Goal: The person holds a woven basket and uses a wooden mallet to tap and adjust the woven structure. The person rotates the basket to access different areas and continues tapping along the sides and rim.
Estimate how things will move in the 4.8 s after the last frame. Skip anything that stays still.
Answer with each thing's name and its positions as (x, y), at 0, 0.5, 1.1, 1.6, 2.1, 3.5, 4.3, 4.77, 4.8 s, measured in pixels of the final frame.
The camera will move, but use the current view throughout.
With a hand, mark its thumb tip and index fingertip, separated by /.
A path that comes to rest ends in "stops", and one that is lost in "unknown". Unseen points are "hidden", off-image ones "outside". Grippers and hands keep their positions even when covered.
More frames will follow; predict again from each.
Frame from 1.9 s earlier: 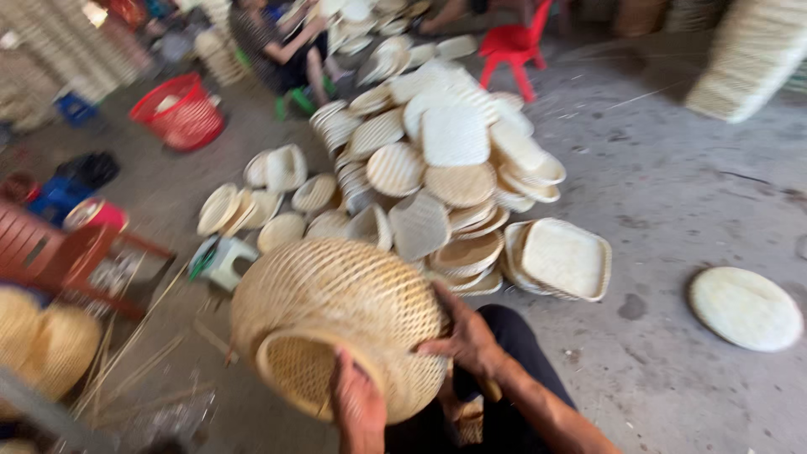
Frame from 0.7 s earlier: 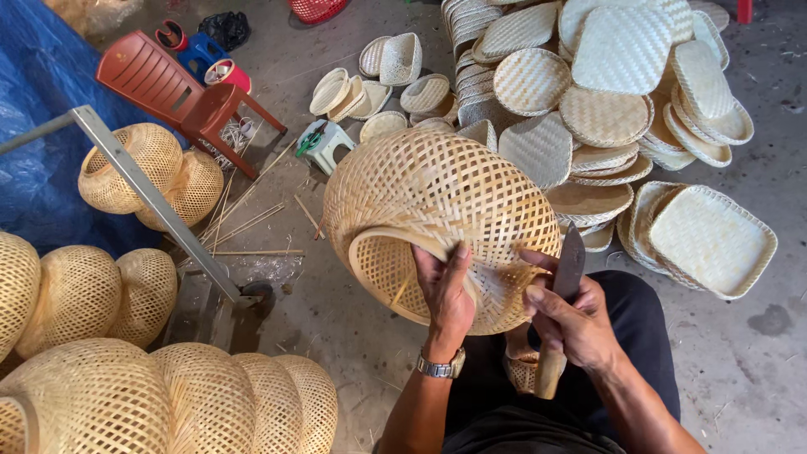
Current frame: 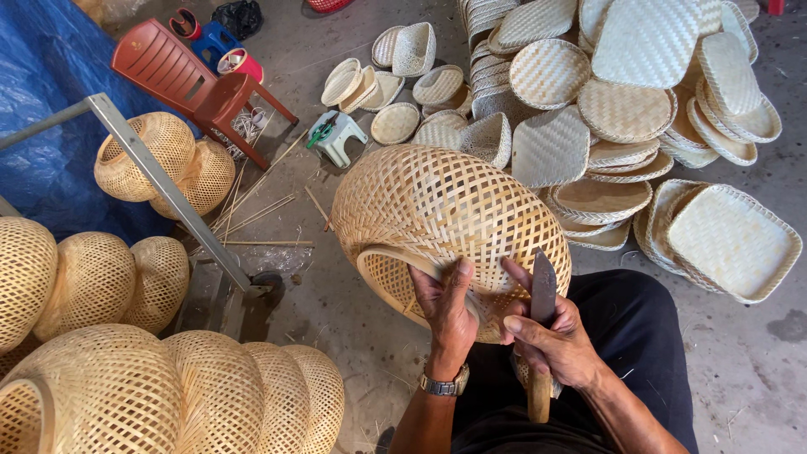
round woven bamboo basket: (450, 240) (451, 235) (447, 244) (442, 241) (446, 240) (443, 243) (457, 246) (464, 253) (465, 253)
wooden-handled knife: (541, 334) (574, 321) (542, 341) (550, 338) (540, 350) (532, 362) (562, 275) (566, 285) (567, 285)
left hand: (465, 268)/(429, 236) (442, 260)/(417, 228) (431, 270)/(405, 239) (412, 278)/(394, 239) (403, 279)/(390, 244) (400, 288)/(389, 246) (431, 295)/(413, 246) (429, 293)/(420, 248) (420, 288)/(417, 245)
right hand: (514, 320)/(508, 266) (549, 300)/(538, 264) (513, 327)/(510, 270) (527, 321)/(517, 266) (513, 338)/(502, 276) (507, 348)/(496, 272) (513, 283)/(509, 265) (512, 296)/(512, 266) (512, 297)/(512, 268)

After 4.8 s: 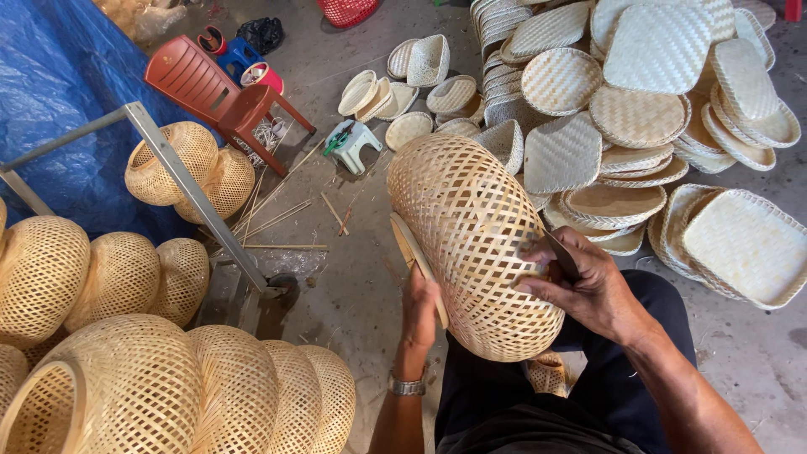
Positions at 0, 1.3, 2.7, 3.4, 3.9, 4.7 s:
round woven bamboo basket: (474, 246) (457, 231) (459, 236) (479, 241) (489, 240) (491, 223)
wooden-handled knife: (574, 275) (593, 303) (622, 304) (674, 299) (623, 295) (633, 305)
left hand: (431, 280)/(428, 241) (410, 221)/(408, 204) (427, 218)/(425, 197) (463, 197)/(467, 192) (459, 193)/(462, 190) (444, 203)/(449, 189)
right hand: (520, 287)/(520, 259) (563, 281)/(561, 239) (534, 294)/(517, 238) (599, 287)/(544, 245) (582, 263)/(586, 225) (577, 289)/(579, 224)

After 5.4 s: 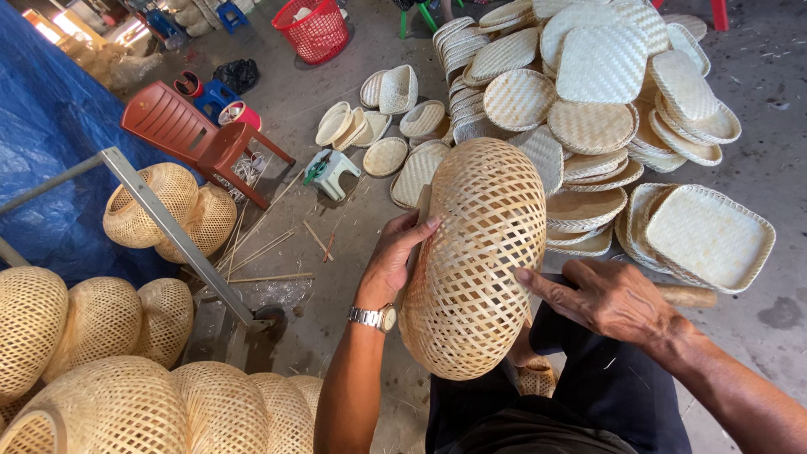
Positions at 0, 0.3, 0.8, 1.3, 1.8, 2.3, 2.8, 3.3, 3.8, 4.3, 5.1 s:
round woven bamboo basket: (472, 257) (472, 266) (477, 260) (478, 263) (484, 269) (461, 229) (444, 228) (441, 230) (442, 239) (443, 243) (444, 249)
wooden-handled knife: (618, 288) (622, 293) (614, 305) (597, 322) (622, 292) (640, 311) (587, 308) (565, 303) (560, 310) (567, 298) (576, 324)
left hand: (430, 219)/(440, 214) (438, 223)/(450, 216) (428, 221)/(443, 212) (427, 222)/(442, 215) (433, 216)/(449, 214) (415, 207)/(421, 194) (412, 223)/(408, 205) (420, 251)/(410, 226) (423, 260)/(414, 236) (444, 281)/(423, 252) (444, 294)/(395, 258)
right hand: (556, 294)/(521, 267) (575, 302)/(529, 282) (575, 291)/(578, 238) (543, 318)/(521, 263) (561, 298)/(530, 271) (613, 251)/(602, 260) (550, 271)/(545, 258) (525, 264)/(529, 234) (516, 273)/(522, 240) (520, 265)/(539, 225) (515, 293)/(521, 249)

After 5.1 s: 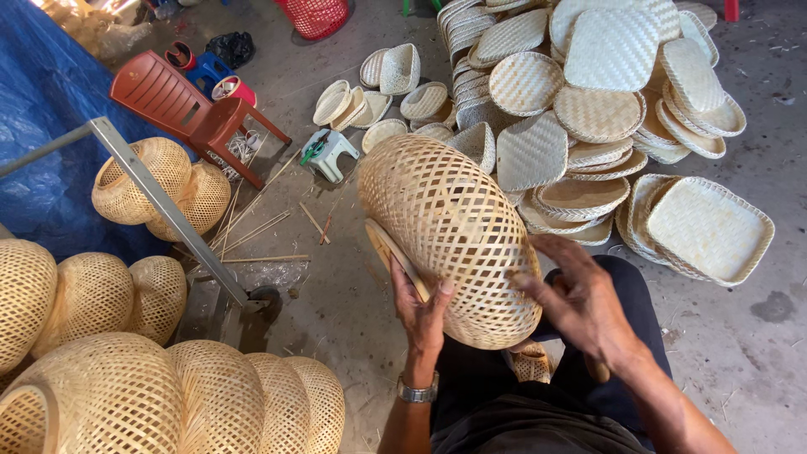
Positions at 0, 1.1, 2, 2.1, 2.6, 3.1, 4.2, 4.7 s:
round woven bamboo basket: (450, 240) (467, 241) (464, 236) (466, 236) (465, 236) (448, 216) (448, 224) (460, 229)
wooden-handled knife: (583, 322) (573, 252) (562, 258) (561, 258) (557, 258) (571, 308) (586, 353) (591, 289)
left hand: (449, 285)/(399, 247) (436, 287)/(404, 222) (433, 272)/(415, 231) (433, 271)/(417, 230) (432, 269)/(420, 231) (435, 276)/(414, 238) (415, 222)/(412, 208) (412, 217)/(416, 205)
right hand: (522, 287)/(530, 243) (523, 268)/(525, 237) (507, 287)/(492, 244) (507, 290)/(490, 247) (506, 288)/(492, 247) (526, 305)/(549, 227) (560, 305)/(555, 299) (548, 285)/(542, 261)

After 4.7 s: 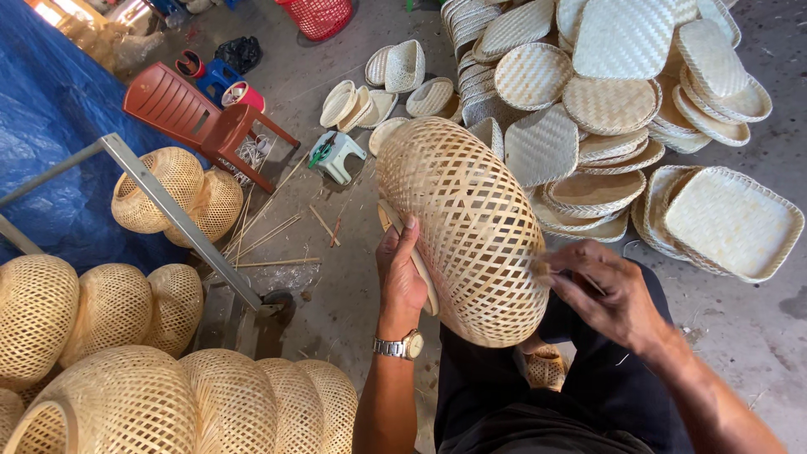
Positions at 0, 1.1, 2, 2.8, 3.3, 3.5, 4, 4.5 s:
round woven bamboo basket: (462, 231) (464, 232) (460, 236) (458, 224) (446, 217) (448, 218) (438, 210) (428, 212)
wooden-handled knife: (599, 290) (588, 248) (569, 255) (575, 264) (578, 258) (575, 259) (565, 267) (563, 272)
left hand: (412, 222)/(416, 209) (415, 215)/(422, 206) (425, 220)/(430, 208) (431, 232)/(426, 206) (437, 240)/(428, 208) (438, 241)/(430, 209) (461, 246)/(438, 223) (466, 251)/(439, 229)
right hand: (554, 287)/(547, 262) (543, 263)/(528, 233) (521, 292)/(504, 257) (526, 265)/(527, 242) (526, 284)/(528, 246) (528, 283)/(530, 248) (522, 280)/(511, 263) (516, 288)/(519, 250)

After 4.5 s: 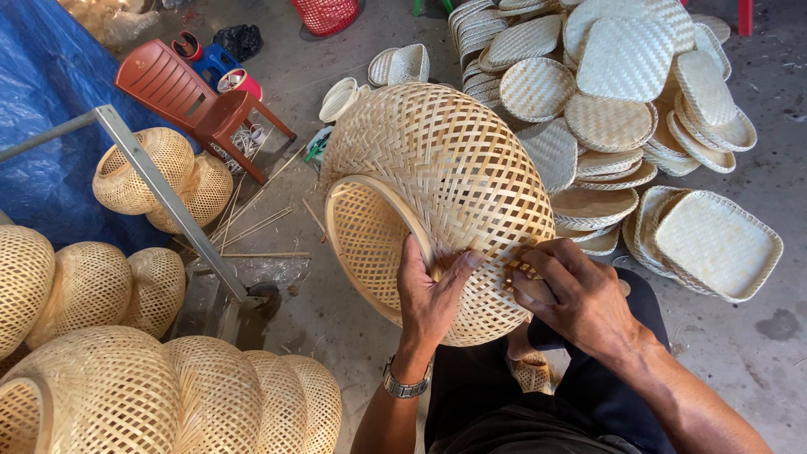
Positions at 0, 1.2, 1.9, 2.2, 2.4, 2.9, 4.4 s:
round woven bamboo basket: (439, 212) (459, 223) (459, 226) (461, 236) (463, 241) (466, 237) (449, 212)
wooden-handled knife: (567, 280) (568, 281) (594, 281) (585, 275) (573, 268) (561, 256) (577, 276)
left hand: (475, 252)/(449, 229) (445, 252)/(431, 221) (414, 233)/(417, 215) (414, 223)/(420, 215) (417, 214)/(422, 214) (424, 208)/(431, 207) (425, 231)/(415, 209)
right hand: (519, 293)/(525, 256) (519, 281)/(527, 250) (543, 278)/(548, 255) (531, 290)/(534, 243) (523, 298)/(515, 242) (504, 302)/(483, 245) (528, 254)/(553, 209)

